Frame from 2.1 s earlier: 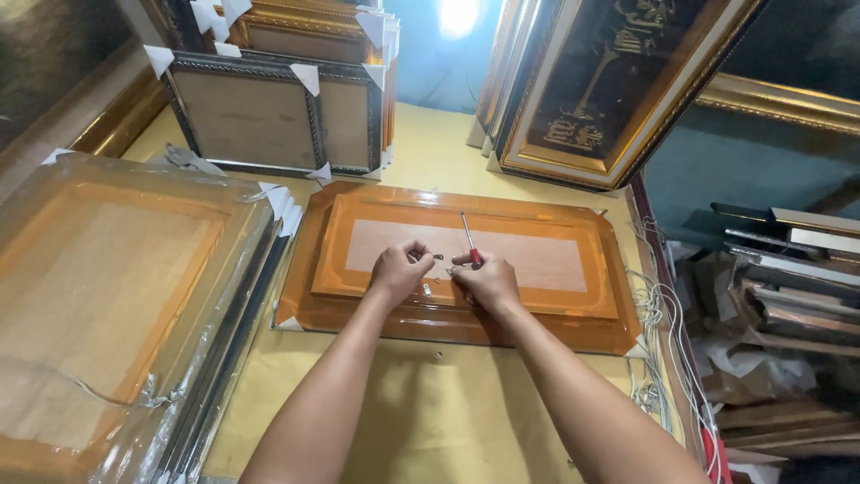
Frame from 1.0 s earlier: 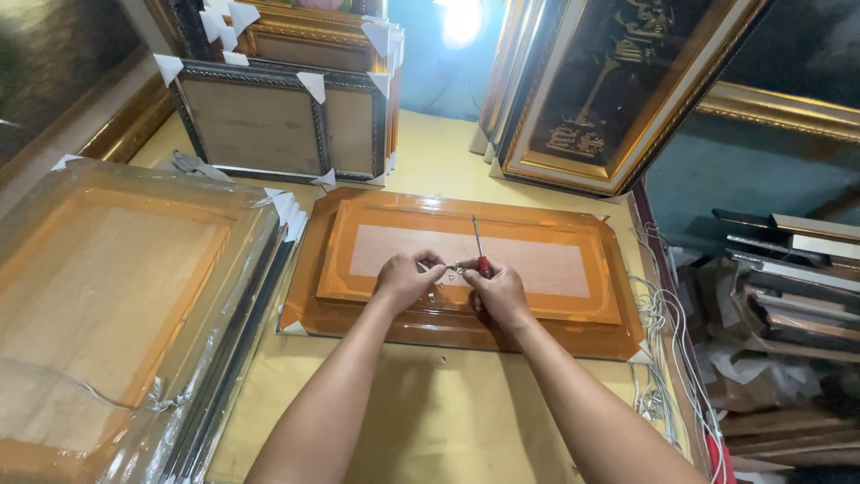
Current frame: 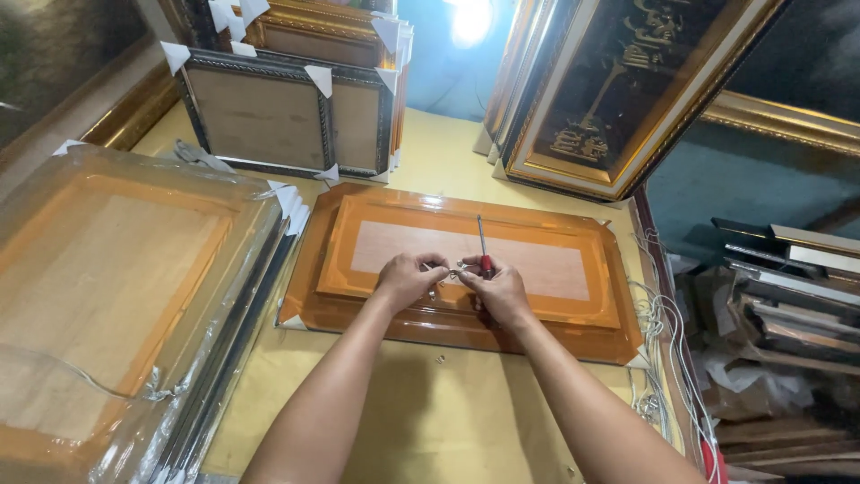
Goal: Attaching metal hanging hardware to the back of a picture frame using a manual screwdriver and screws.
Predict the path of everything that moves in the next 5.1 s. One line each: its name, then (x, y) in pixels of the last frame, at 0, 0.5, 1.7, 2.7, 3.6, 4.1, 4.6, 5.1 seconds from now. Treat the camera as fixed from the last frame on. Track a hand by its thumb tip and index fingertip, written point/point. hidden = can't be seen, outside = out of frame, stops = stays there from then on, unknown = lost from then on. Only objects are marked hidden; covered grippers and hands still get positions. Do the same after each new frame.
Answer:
red-handled screwdriver: (486, 263) (482, 263) (465, 260) (463, 261) (479, 260) (480, 260) (479, 261) (472, 261)
right hand: (462, 275)/(463, 263) (460, 279)/(461, 267) (451, 274)/(455, 282) (452, 280)/(459, 285) (461, 271)/(459, 266) (460, 269)/(462, 261) (459, 270)/(462, 263) (454, 273)/(452, 264)

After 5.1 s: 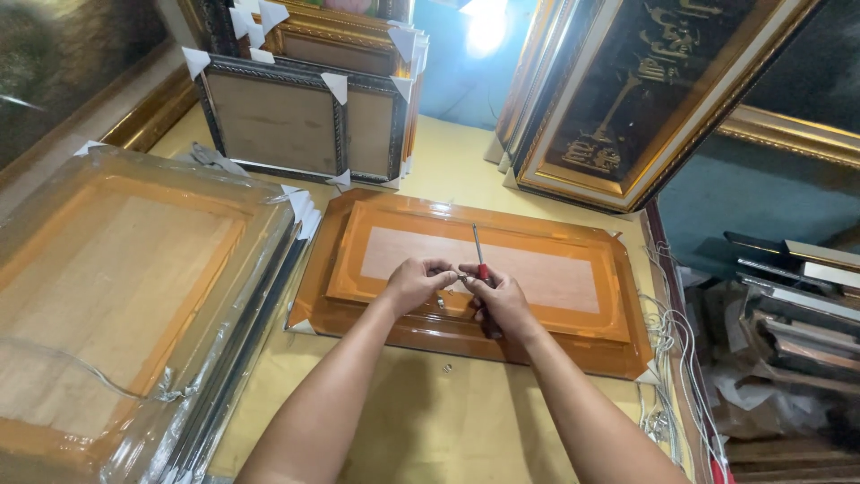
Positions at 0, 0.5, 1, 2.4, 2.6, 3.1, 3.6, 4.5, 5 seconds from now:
left hand: (453, 276)/(456, 275) (456, 280)/(456, 275) (465, 288)/(461, 281) (459, 281)/(460, 276) (461, 288)/(460, 277) (464, 293)/(461, 281) (462, 292)/(461, 279) (456, 282)/(461, 275) (456, 278)/(457, 274)

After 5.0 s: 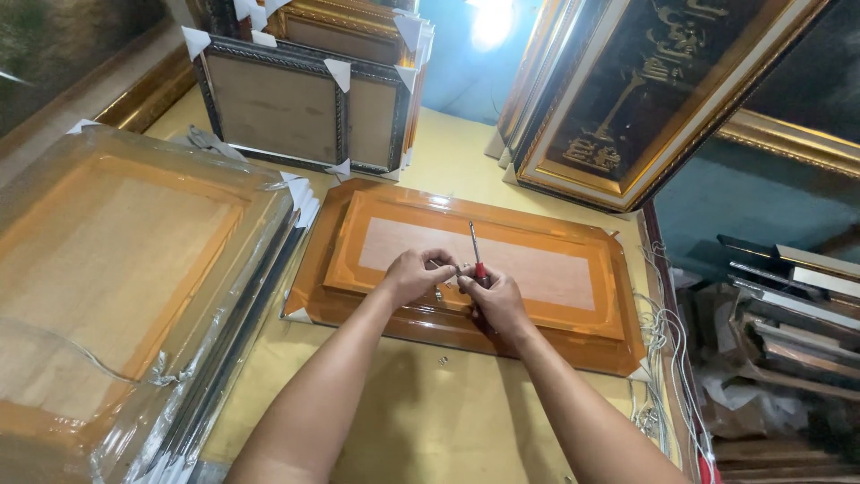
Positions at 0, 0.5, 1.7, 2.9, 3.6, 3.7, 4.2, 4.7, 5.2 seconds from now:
red-handled screwdriver: (480, 269) (513, 265) (641, 457) (701, 471) (733, 443) (742, 437) (767, 427) (773, 427) (746, 429)
small metal hanger with screw: (458, 270) (445, 264) hidden hidden (694, 435) (701, 430) (740, 425) (746, 429) (724, 439)
wire-strung bunch of metal hangers: (645, 418) (645, 418) (642, 456) (675, 480) outside outside outside outside outside
left hand: (454, 272)/(455, 267) (448, 271)/(447, 269) (598, 451)/(596, 441) outside (692, 440)/(690, 440) (699, 436)/(693, 434) (747, 438)/(743, 425) (749, 438)/(744, 433) (725, 444)/(725, 442)
right hand: (459, 280)/(459, 278) (497, 262)/(491, 259) (628, 471)/(621, 473) (672, 477)/(669, 483) (701, 447)/(699, 449) (710, 439)/(708, 446) (751, 419)/(717, 419) (771, 413)/(743, 440) (723, 417)/(729, 455)

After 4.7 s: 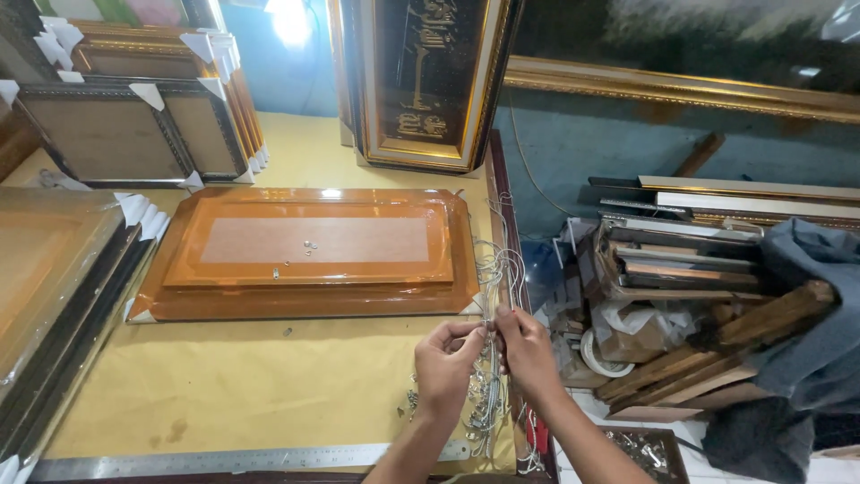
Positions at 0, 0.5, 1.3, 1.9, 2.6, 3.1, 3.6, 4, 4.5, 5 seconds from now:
red-handled screwdriver: (508, 317) (496, 325) (486, 308) (461, 278) (498, 248) (491, 248) (483, 243) (481, 245) (476, 237) (471, 233)
small metal hanger with screw: (486, 324) (474, 337) (433, 338) (407, 338) (442, 290) (460, 264) stops
wire-strung bunch of metal hangers: (480, 399) (474, 400) (457, 376) stops
left hand: (484, 330)/(485, 327) (473, 341)/(476, 339) (419, 347)/(419, 346) (401, 341)/(407, 339) (460, 260)/(463, 256) (459, 262)/(460, 253) (459, 258)/(459, 251) (461, 256)/(459, 251) (462, 258)/(456, 251) (459, 262)/(465, 257)
right hand: (499, 305)/(493, 334) (471, 318)/(491, 351) (469, 313)/(466, 294) (456, 286)/(459, 264) (511, 262)/(502, 255) (507, 256)/(501, 247) (497, 251)/(491, 242) (494, 251)/(487, 243) (492, 241)/(481, 228) (480, 232)/(479, 234)

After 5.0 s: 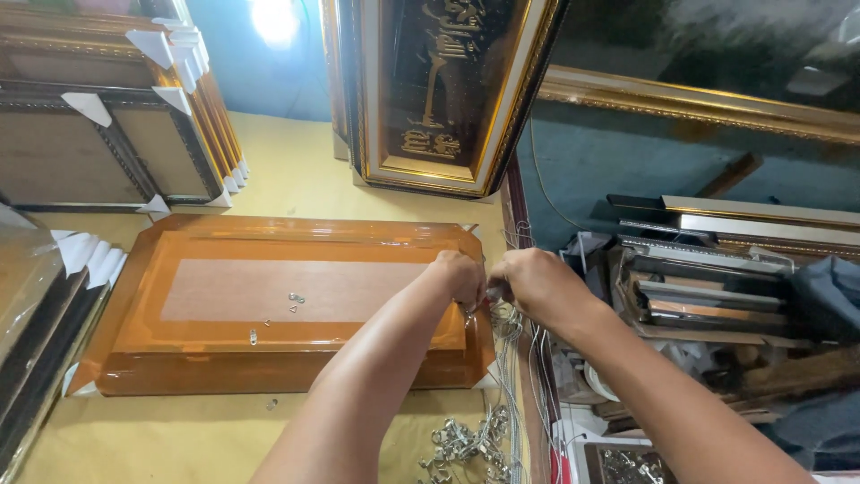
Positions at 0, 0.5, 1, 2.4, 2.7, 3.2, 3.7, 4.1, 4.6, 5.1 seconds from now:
left hand: (470, 307)/(476, 300) (472, 315)/(474, 294) (479, 309)/(479, 286) (475, 303)/(480, 300) (482, 305)/(482, 294) (471, 316)/(478, 303) (473, 345)/(466, 319) (479, 375)/(471, 329) stops
right hand: (502, 293)/(502, 296) (474, 267)/(511, 287) (493, 290)/(495, 293) (520, 308)/(501, 279) (495, 282)/(500, 293) (493, 289)/(503, 303) (515, 295)/(488, 300) (487, 292)/(494, 301) (488, 296)/(489, 302) (494, 298)/(480, 309)

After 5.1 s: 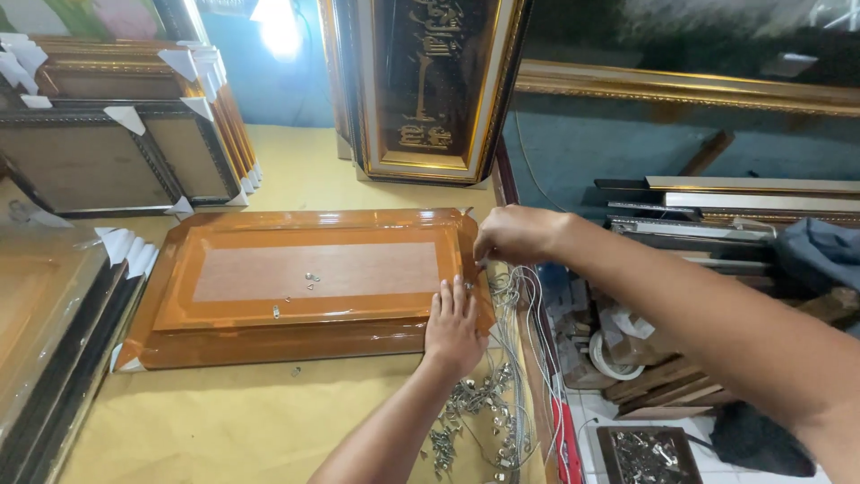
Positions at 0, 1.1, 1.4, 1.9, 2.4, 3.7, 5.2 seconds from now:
red-handled screwdriver: (481, 263) (484, 263) (484, 264) (483, 263) (482, 263) (462, 257) (464, 260)
left hand: (482, 336)/(474, 298) (465, 322)/(463, 276) (471, 321)/(473, 273) (471, 321)/(470, 277) (477, 328)/(469, 276) (472, 268)/(467, 270) (471, 269)/(469, 268)
right hand: (490, 255)/(478, 266) (486, 246)/(494, 239) (501, 247)/(492, 261) (481, 240)/(495, 244) (482, 238)/(501, 253) (477, 296)/(478, 283) (478, 295)/(476, 284)

